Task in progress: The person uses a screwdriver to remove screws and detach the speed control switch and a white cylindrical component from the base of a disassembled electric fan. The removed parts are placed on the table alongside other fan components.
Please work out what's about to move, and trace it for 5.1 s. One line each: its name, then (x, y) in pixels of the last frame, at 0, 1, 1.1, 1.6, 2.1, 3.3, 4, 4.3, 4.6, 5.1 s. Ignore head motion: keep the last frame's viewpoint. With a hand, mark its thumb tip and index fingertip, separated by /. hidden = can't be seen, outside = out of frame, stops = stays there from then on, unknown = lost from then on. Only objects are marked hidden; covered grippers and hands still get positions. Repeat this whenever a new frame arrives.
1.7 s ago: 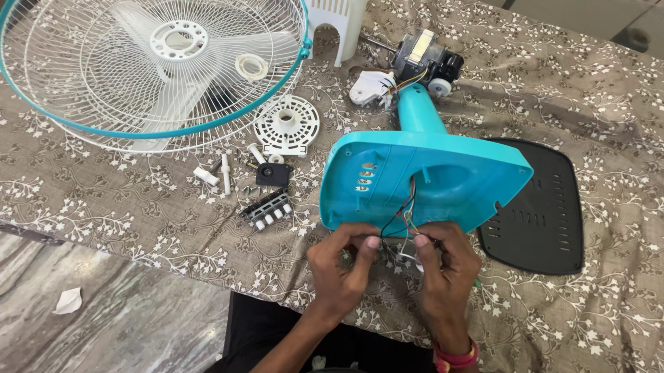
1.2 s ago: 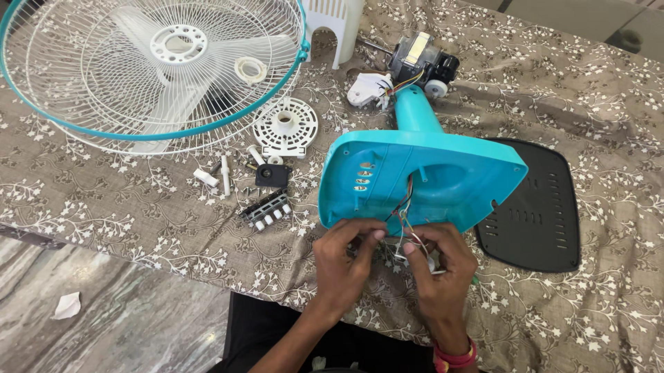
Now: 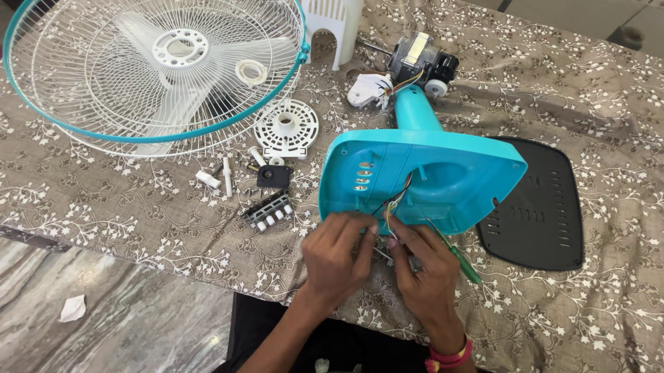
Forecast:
left hand: (371, 226)/(371, 222) (369, 226)/(369, 225) (366, 224)/(367, 223) (377, 242)/(376, 229) (379, 231)/(377, 226) (347, 210)/(348, 215) (380, 237)/(378, 234) stops
right hand: (392, 239)/(390, 215) (378, 245)/(384, 223) (379, 244)/(385, 226) (385, 243)/(387, 226) (389, 241)/(386, 221) (409, 237)/(409, 230) (395, 242)/(398, 233) stops

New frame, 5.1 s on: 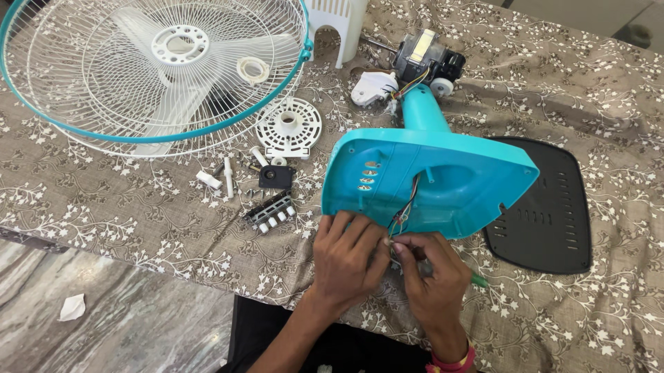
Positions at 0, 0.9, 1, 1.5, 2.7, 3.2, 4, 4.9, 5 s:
white cylindrical capacitor: hidden hidden (429, 268) (416, 274) stops
left hand: (385, 241)/(381, 236) (378, 255)/(373, 254) (376, 257)/(372, 248) (369, 251)/(366, 247) (368, 259)/(361, 254) (366, 249)/(365, 246) (363, 250)/(367, 240) (368, 255)/(366, 248) (365, 255)/(362, 252)
right hand: (399, 243)/(402, 238) (419, 241)/(420, 242) (408, 245)/(415, 245) (384, 260)/(394, 248) (384, 264)/(393, 250) (386, 260)/(394, 245) (388, 257)/(396, 244) stops

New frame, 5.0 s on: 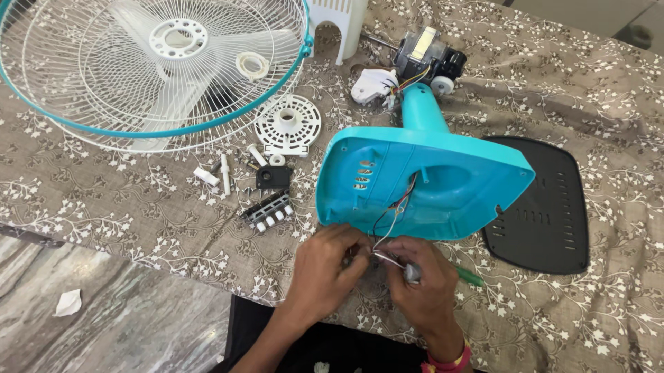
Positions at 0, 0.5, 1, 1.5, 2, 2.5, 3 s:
left hand: (364, 254)/(360, 251) (365, 258)/(365, 268) (369, 256)/(367, 248) (372, 257)/(370, 245) (362, 250)/(371, 265) stops

